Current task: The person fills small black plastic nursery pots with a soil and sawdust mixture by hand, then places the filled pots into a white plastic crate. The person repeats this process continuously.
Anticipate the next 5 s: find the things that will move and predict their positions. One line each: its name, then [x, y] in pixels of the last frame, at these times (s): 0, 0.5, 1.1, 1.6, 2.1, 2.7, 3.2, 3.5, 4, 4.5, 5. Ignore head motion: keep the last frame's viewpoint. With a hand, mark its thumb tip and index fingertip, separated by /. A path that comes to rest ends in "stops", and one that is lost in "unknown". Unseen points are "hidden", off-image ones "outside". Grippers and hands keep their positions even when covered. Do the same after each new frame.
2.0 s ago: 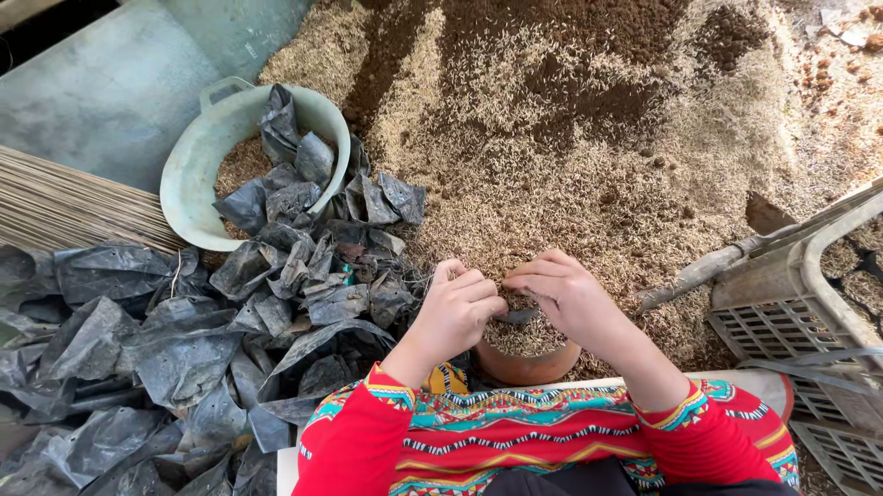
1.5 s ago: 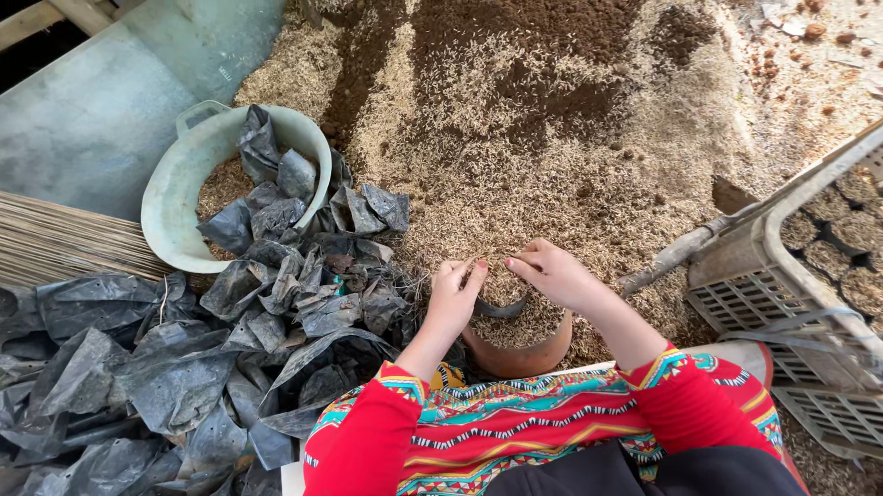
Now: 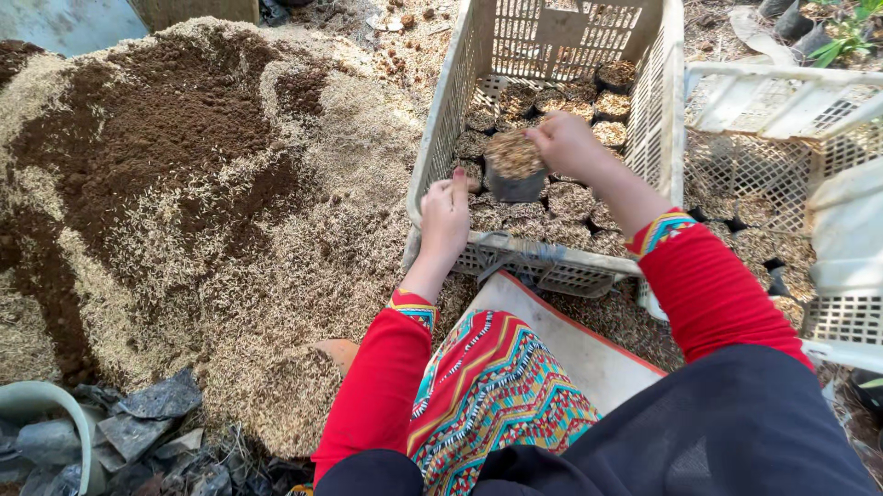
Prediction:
black nursery pot filled with soil mix: [515, 165] [554, 85] [510, 80] [503, 91] [503, 74] hidden hidden hidden hidden hidden hidden
empty black plastic nursery pot: hidden hidden hidden hidden hidden hidden [243, 456] [254, 444] [253, 400] [237, 381] [250, 371]
left hand: [465, 177]/[470, 188] [488, 192]/[473, 199] [489, 172]/[478, 182] [486, 168]/[474, 179] [492, 174]/[482, 188] [411, 255]/[410, 237] [241, 467]/[204, 481] [239, 440]/[228, 431] [242, 399]/[247, 397] [240, 399]/[218, 384] [241, 401]/[219, 373]
right hand: [526, 134]/[537, 146] [577, 65]/[583, 84] [529, 67]/[535, 73] [510, 85]/[506, 85] [521, 30]/[528, 34] [423, 202]/[406, 201] [278, 397]/[263, 407] [291, 419]/[280, 431] [263, 388]/[256, 370] [267, 366]/[269, 356] [276, 355]/[265, 342]

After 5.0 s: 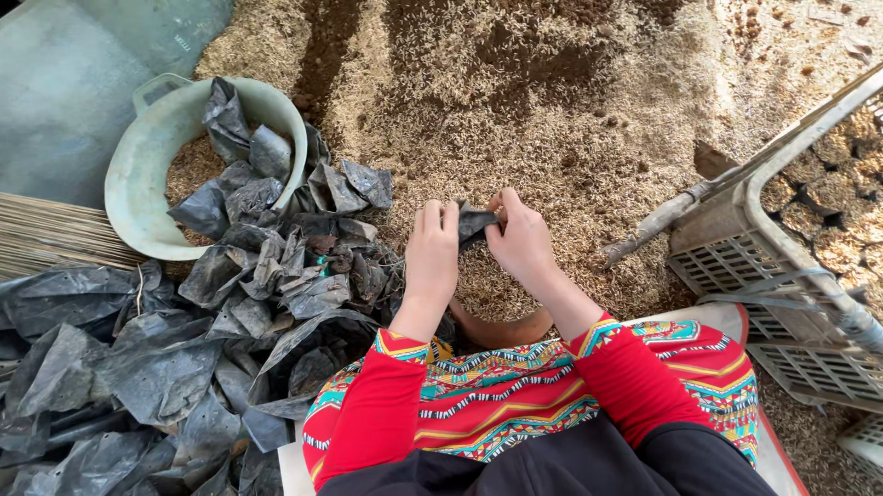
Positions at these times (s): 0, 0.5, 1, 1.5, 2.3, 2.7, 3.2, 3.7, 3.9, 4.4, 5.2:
empty black plastic nursery pot: [473, 223] [489, 225] [512, 246] [496, 251] [498, 261] [487, 247] [483, 240] [486, 245] [487, 246] stops
left hand: [445, 241]/[450, 206] [474, 253]/[495, 233] [496, 255]/[502, 265] [478, 241]/[492, 234] [476, 252]/[489, 245] [467, 240]/[479, 228] [461, 236]/[473, 223] [463, 242]/[476, 227] [466, 243]/[478, 231] stops
right hand: [492, 226]/[495, 208] [506, 220]/[503, 205] [598, 143]/[620, 133] [523, 220]/[512, 196] [565, 191]/[566, 179] [561, 206]/[561, 204] [612, 184]/[603, 176] [582, 196]/[584, 187] [577, 198]/[582, 195] [570, 197]/[571, 186] [633, 139]/[631, 140]

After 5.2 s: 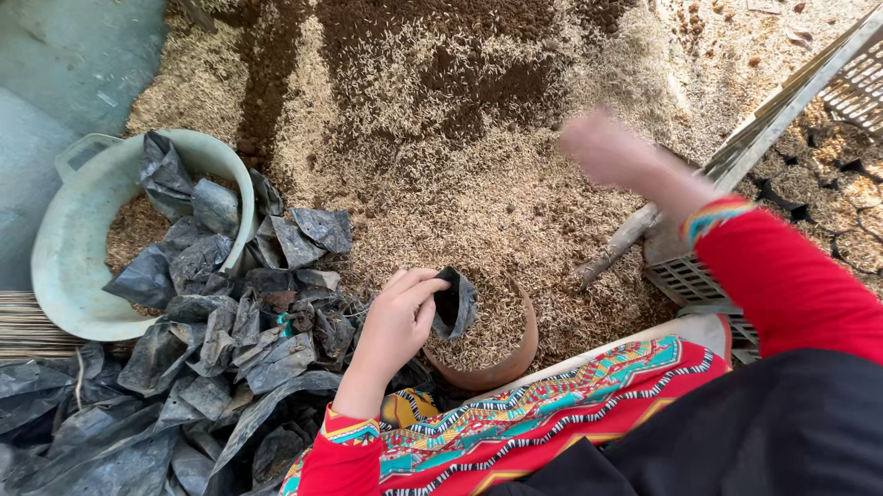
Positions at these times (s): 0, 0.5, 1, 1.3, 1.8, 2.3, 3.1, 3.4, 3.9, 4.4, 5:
empty black plastic nursery pot: [453, 303] [464, 296] [465, 299] [467, 301] [469, 304] [467, 306] [459, 297] [452, 296] [451, 301] [461, 285] [476, 305]
small hoe with wooden handle: [639, 225] [639, 225] [639, 225] [639, 225] [639, 225] [639, 225] [639, 225] [639, 225] [639, 225] [644, 217] [647, 182]
left hand: [431, 299]/[442, 284] [429, 297]/[437, 281] [431, 299]/[442, 284] [431, 303]/[440, 285] [431, 303]/[439, 291] [430, 305]/[436, 292] [427, 303]/[435, 286] [424, 303]/[431, 291] [423, 307]/[434, 290] [434, 300]/[441, 280] [440, 318]/[456, 310]
right hand: [592, 153]/[590, 153] [592, 163]/[591, 162] [577, 154]/[576, 156] [565, 134]/[565, 122] [540, 162]/[542, 152] [553, 147]/[559, 143] [504, 242]/[511, 231] [516, 249]/[519, 234] [614, 157]/[576, 147] [590, 229]/[613, 223] [606, 215]/[658, 193]

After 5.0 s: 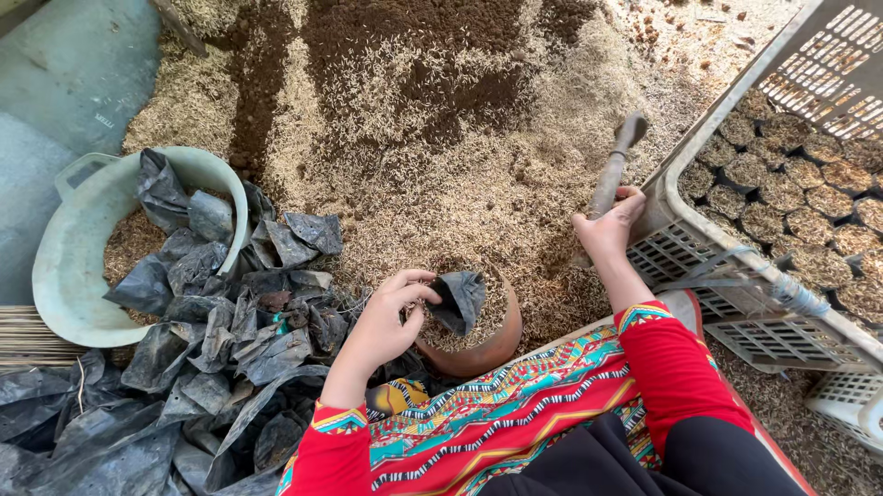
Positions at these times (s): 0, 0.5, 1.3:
small hoe with wooden handle: [610, 176] [619, 131] [463, 71]
left hand: [419, 310]/[434, 301] [389, 274]/[390, 261] [380, 254]/[360, 248]
right hand: [578, 212]/[624, 187] [604, 161]/[605, 158] [472, 128]/[479, 117]

